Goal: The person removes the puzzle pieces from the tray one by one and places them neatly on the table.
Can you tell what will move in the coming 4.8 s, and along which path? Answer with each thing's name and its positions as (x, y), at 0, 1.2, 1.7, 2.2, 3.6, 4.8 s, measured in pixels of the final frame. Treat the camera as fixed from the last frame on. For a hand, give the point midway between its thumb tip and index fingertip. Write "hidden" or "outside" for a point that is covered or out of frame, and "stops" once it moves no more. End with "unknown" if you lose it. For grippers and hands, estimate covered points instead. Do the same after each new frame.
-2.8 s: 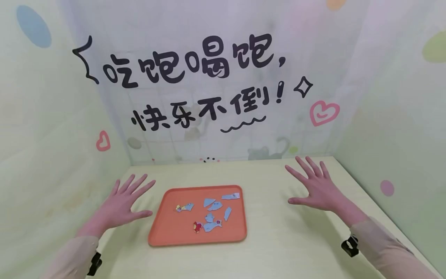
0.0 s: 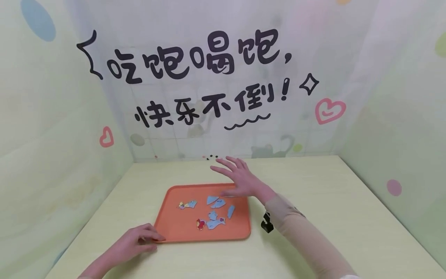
light blue triangular puzzle piece: (211, 199) (211, 199) (211, 199) (210, 200) (216, 190) (255, 176)
left hand: (155, 242) (153, 234) (152, 228) stops
right hand: (209, 180) (203, 195) (204, 198) (203, 199) (208, 189) (248, 175)

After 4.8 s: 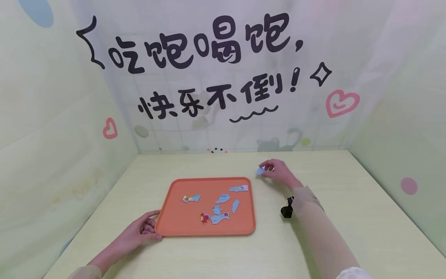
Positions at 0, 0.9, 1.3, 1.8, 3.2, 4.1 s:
right hand: (253, 170) (255, 175) (255, 175) (256, 176) (229, 182) (229, 189)

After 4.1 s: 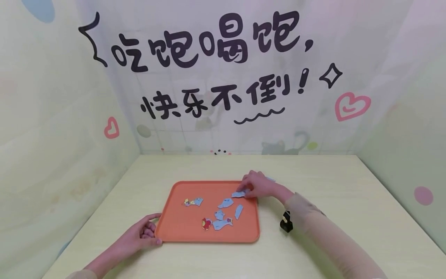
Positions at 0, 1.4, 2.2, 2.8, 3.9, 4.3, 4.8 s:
long blue puzzle piece with pink patch: (240, 194) (279, 167) (287, 177) (288, 181) stops
right hand: (233, 193) (273, 166) (281, 176) (280, 180) (281, 180) (281, 181) (270, 173)

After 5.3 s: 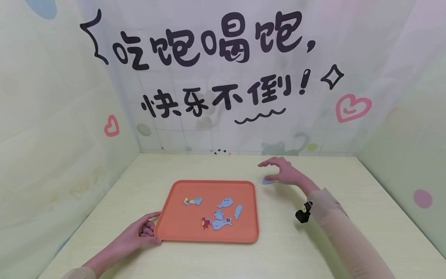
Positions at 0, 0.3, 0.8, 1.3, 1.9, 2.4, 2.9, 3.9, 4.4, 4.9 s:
narrow light blue puzzle piece: (238, 212) (238, 212) (238, 212) (238, 212) (238, 212) (238, 209) (245, 198) (264, 182) (281, 172) (301, 167)
right hand: (254, 172) (245, 178) (232, 199) (230, 207) (229, 211) (231, 208) (238, 198) (259, 182) (275, 173) (294, 167)

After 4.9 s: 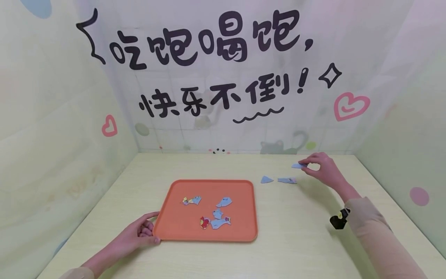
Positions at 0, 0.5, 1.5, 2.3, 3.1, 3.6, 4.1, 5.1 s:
narrow light blue puzzle piece: (299, 166) (307, 169) (305, 181) stops
right hand: (293, 166) (301, 169) (298, 179) (298, 180) (299, 182) (294, 174) (271, 162) (225, 173)

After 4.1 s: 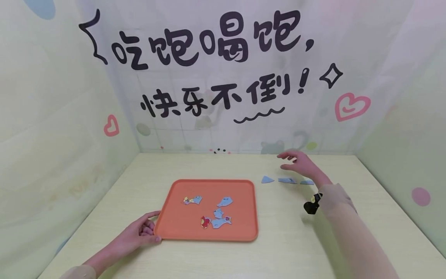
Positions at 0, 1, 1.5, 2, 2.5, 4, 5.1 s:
wide curved light blue puzzle piece: (225, 201) (225, 201) (225, 201) (225, 201) (225, 203) (258, 179) (301, 166)
right hand: (271, 162) (225, 173) (216, 189) (216, 201) (218, 203) (250, 179) (295, 165)

